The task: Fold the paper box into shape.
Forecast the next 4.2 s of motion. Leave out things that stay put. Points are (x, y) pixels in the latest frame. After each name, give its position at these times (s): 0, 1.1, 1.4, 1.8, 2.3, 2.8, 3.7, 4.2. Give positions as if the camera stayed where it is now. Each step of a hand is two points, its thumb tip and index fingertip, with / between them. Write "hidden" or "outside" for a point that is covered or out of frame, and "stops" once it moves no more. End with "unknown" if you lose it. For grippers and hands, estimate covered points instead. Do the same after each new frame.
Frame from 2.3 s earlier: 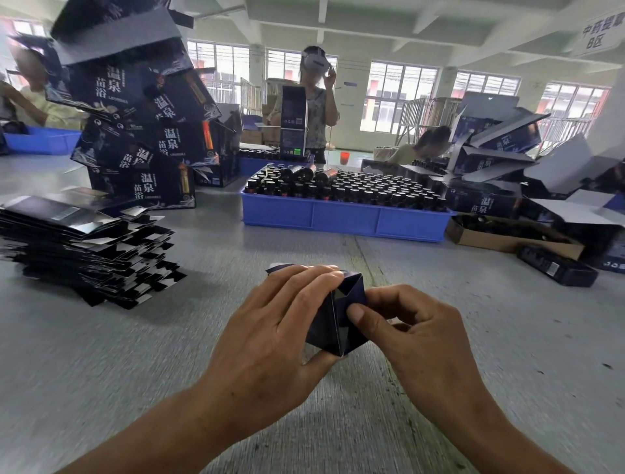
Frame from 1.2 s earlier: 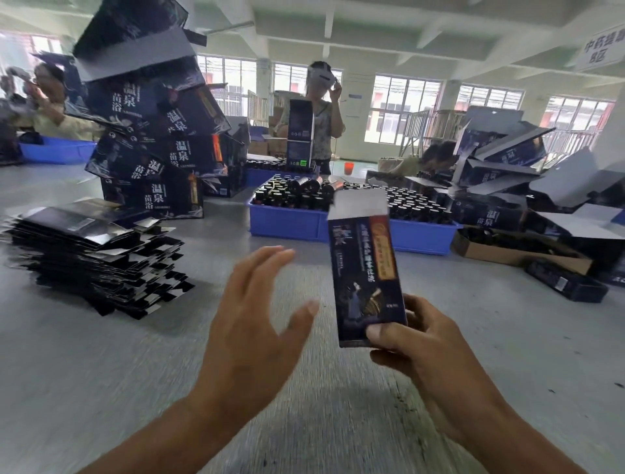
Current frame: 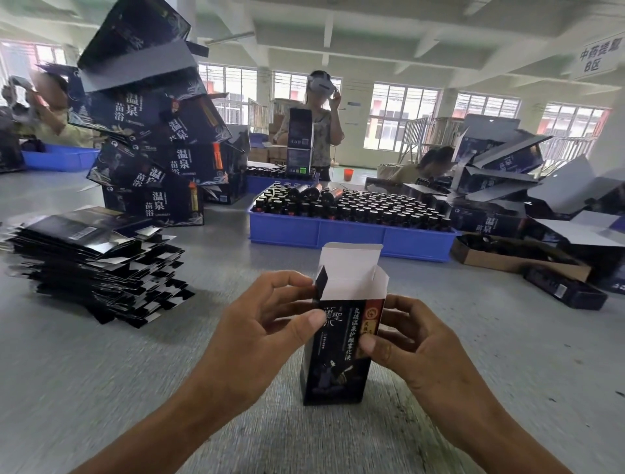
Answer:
dark printed paper box: (342, 337) (341, 344) (339, 347) (338, 349) (339, 352) stops
left hand: (318, 323)/(315, 288) (315, 319)/(326, 294) (313, 319)/(326, 295) (316, 318)/(324, 294) (316, 319)/(323, 297) (311, 300)/(324, 293) (313, 307)/(326, 276) (312, 315)/(326, 295)
right hand: (361, 344)/(372, 303) (384, 323)/(376, 277) (384, 323)/(368, 284) (381, 329)/(367, 293) (384, 328)/(381, 281) (388, 319)/(379, 296) (387, 311)/(380, 300) (378, 326)/(372, 309)

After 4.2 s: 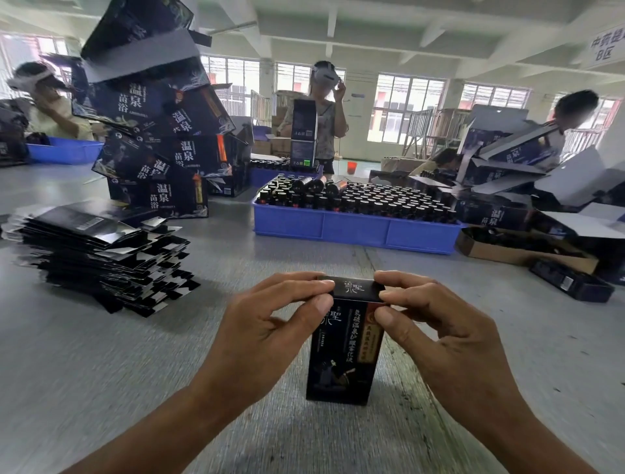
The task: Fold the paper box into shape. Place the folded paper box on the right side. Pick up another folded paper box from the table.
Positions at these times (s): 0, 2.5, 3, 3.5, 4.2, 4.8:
dark printed paper box: (346, 342) (543, 277) (538, 272) hidden hidden hidden
right hand: (385, 314)/(378, 297) (543, 277)/(555, 275) (531, 277)/(565, 266) unknown

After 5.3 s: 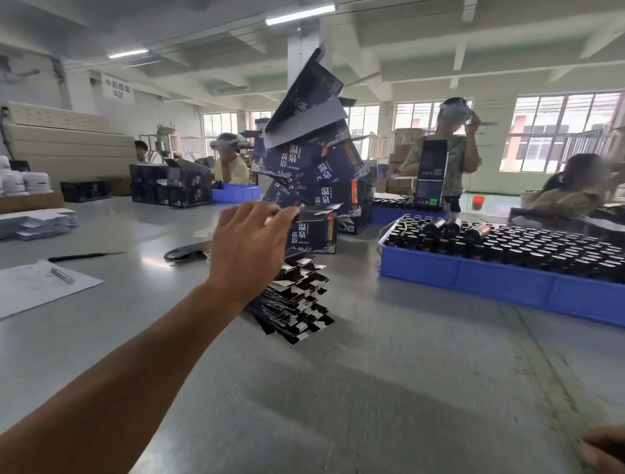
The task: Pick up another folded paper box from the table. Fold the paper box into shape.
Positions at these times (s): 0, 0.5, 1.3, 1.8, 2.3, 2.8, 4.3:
dark printed paper box: hidden (487, 408) (483, 411) (476, 416) (494, 424) (518, 413) (519, 414)

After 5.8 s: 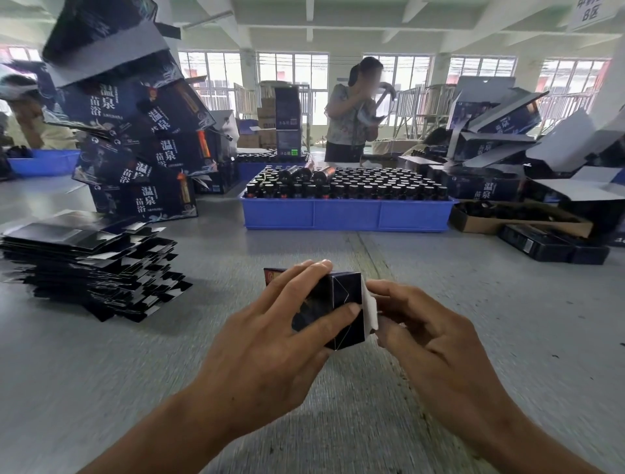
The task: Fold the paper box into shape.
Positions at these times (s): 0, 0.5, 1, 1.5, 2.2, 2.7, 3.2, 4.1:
dark printed paper box: (322, 307) (334, 313) (337, 314) (342, 316) (342, 315) stops
left hand: (320, 347)/(343, 301) (349, 352)/(340, 271) (349, 351)/(346, 276) (353, 354)/(350, 278) (352, 354)/(347, 273) (355, 352)/(344, 268) (347, 350)/(330, 260) (322, 312)/(317, 272)
right hand: (370, 321)/(359, 289) (372, 326)/(365, 303) (369, 324)/(364, 310) (366, 317)/(366, 307) (369, 316)/(366, 305) (370, 319)/(372, 315) (369, 318)/(365, 309) (345, 349)/(348, 307)

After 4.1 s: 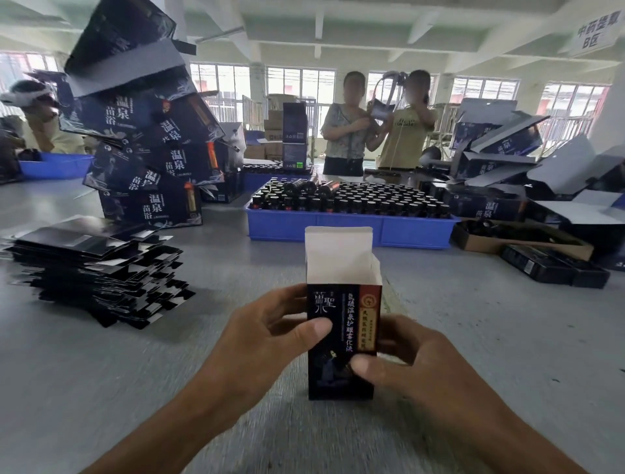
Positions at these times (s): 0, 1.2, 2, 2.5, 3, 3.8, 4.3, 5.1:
dark printed paper box: (342, 327) (341, 339) (343, 349) (345, 356) (348, 357) (346, 356) (347, 356) (321, 327)
left hand: (325, 327)/(321, 286) (321, 325)/(329, 286) (315, 308)/(331, 295) (323, 310)/(338, 293) (318, 313)/(327, 275) (319, 312)/(331, 281) (321, 313)/(330, 296) (293, 311)/(282, 287)
right hand: (346, 365)/(350, 322) (382, 330)/(378, 273) (389, 334)/(391, 304) (399, 322)/(386, 291) (400, 320)/(387, 299) (388, 323)/(381, 305) (382, 316)/(378, 311) (321, 418)/(335, 329)

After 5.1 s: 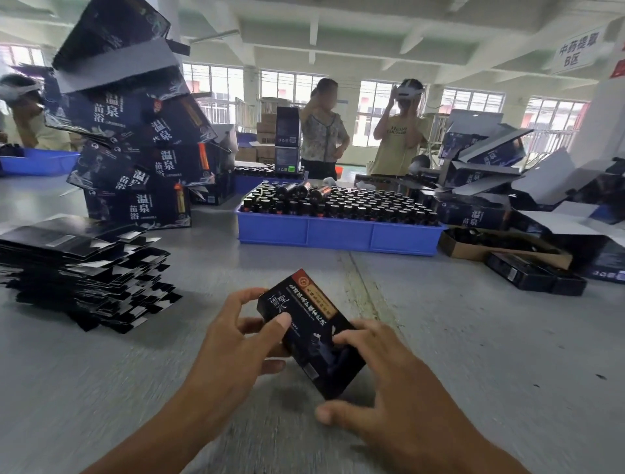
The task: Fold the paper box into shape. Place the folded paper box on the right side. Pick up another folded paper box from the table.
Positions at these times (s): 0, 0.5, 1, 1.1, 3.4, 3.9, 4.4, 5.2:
dark printed paper box: (311, 332) (401, 286) hidden hidden hidden hidden hidden (499, 266)
dark printed paper box: (54, 240) hidden hidden hidden hidden hidden hidden (324, 371)
left hand: (284, 316)/(273, 291) (286, 362)/(306, 337) unknown
right hand: (310, 425)/(325, 335) (405, 315)/(418, 287) unknown

